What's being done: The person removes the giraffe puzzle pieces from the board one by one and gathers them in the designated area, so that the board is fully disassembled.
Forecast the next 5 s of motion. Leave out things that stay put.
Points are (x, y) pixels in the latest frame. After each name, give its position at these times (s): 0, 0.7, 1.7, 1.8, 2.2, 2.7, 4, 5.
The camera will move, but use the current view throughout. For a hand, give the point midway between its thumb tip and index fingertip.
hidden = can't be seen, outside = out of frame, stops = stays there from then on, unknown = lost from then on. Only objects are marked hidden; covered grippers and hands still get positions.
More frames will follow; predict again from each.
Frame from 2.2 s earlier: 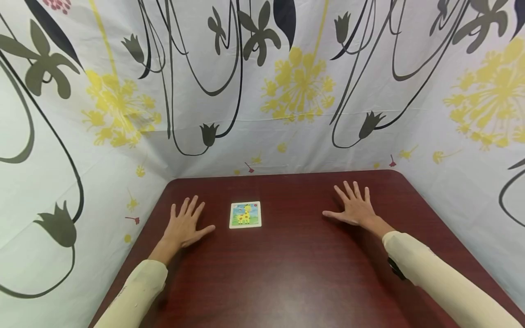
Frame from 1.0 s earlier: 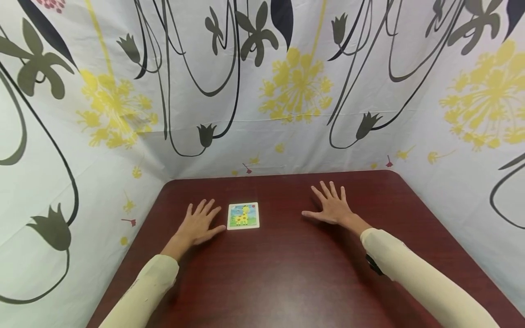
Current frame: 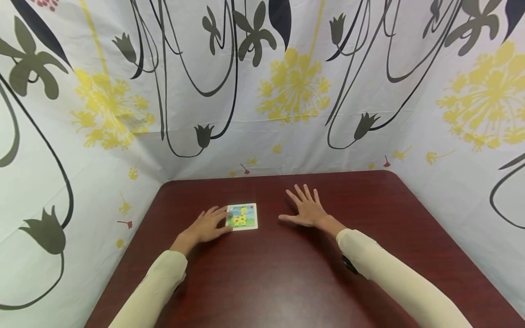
light blue sky corner puzzle piece: (234, 210) (234, 210) (234, 210) (234, 210) (234, 210) (234, 210) (234, 209) (262, 197)
right hand: (289, 204) (276, 205) (258, 207) (257, 207) (247, 207) (241, 209) (241, 207) (269, 193)

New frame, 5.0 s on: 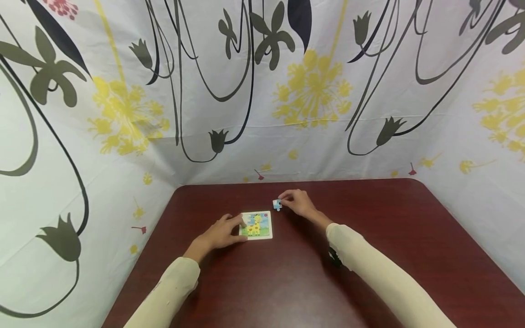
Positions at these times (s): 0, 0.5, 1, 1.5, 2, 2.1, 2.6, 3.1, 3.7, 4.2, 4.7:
giraffe head puzzle piece: (257, 218) (257, 218) (257, 218) (257, 218) (257, 218) (257, 218) (253, 216) (253, 217) (254, 216) (267, 207) (285, 204)
right hand: (284, 200) (290, 202) (286, 204) (271, 211) (261, 215) (259, 216) (255, 218) (255, 219) (257, 213) (271, 204) (291, 200)

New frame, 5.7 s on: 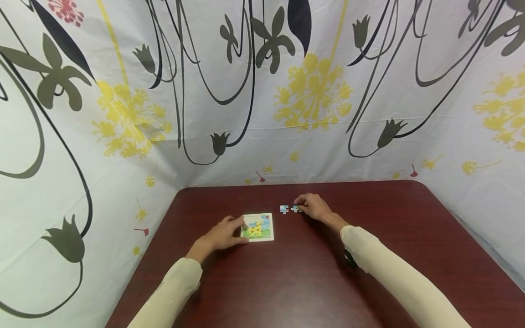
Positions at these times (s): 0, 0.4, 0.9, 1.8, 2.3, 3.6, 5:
blue corner puzzle piece with red mark: (266, 219) (266, 219) (266, 219) (266, 219) (265, 219) (271, 213) (311, 208)
right hand: (301, 205) (299, 205) (287, 210) (268, 221) (266, 223) (275, 209) (316, 204)

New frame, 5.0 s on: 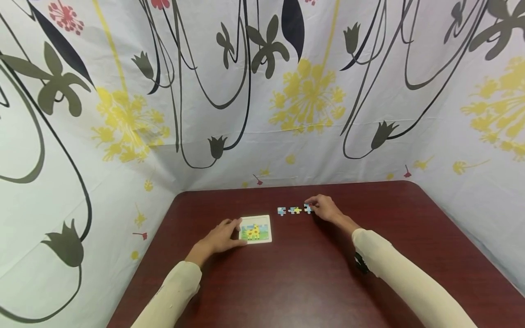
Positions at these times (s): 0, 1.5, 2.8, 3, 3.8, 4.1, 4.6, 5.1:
blue-green puzzle piece with yellow tab: (245, 230) (245, 230) (246, 228) (246, 227) (254, 223) (265, 221) (278, 218) (282, 220)
right hand: (313, 205) (278, 216) (253, 229) (253, 228) (262, 219) (272, 217) (286, 216) (289, 217)

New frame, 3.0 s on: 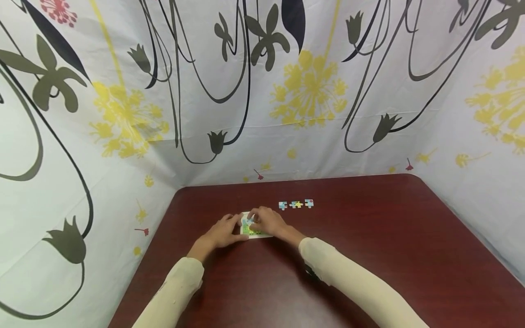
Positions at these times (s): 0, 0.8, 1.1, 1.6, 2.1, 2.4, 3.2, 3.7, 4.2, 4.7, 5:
blue-green puzzle piece with yellow tab: (247, 222) (255, 219) (266, 216) (280, 213) (283, 215) (283, 216) hidden hidden hidden hidden hidden
right hand: (254, 223) (263, 215) (273, 212) (287, 211) (290, 212) (289, 212) (271, 217) (261, 220) (260, 223) (259, 219) (259, 217)

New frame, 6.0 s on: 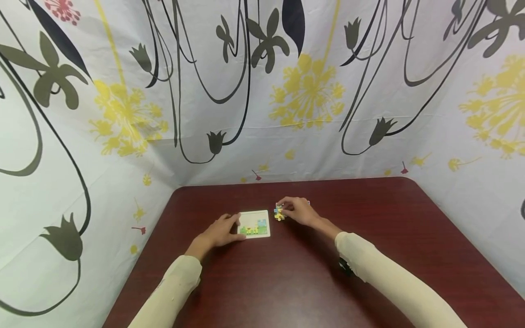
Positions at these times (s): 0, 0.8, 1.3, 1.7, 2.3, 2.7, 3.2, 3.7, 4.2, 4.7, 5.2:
yellow giraffe body puzzle piece: (279, 214) (294, 213) stops
right hand: (284, 209) (300, 208) (300, 210) (300, 215) (299, 215) (291, 216) (274, 219) (265, 221) stops

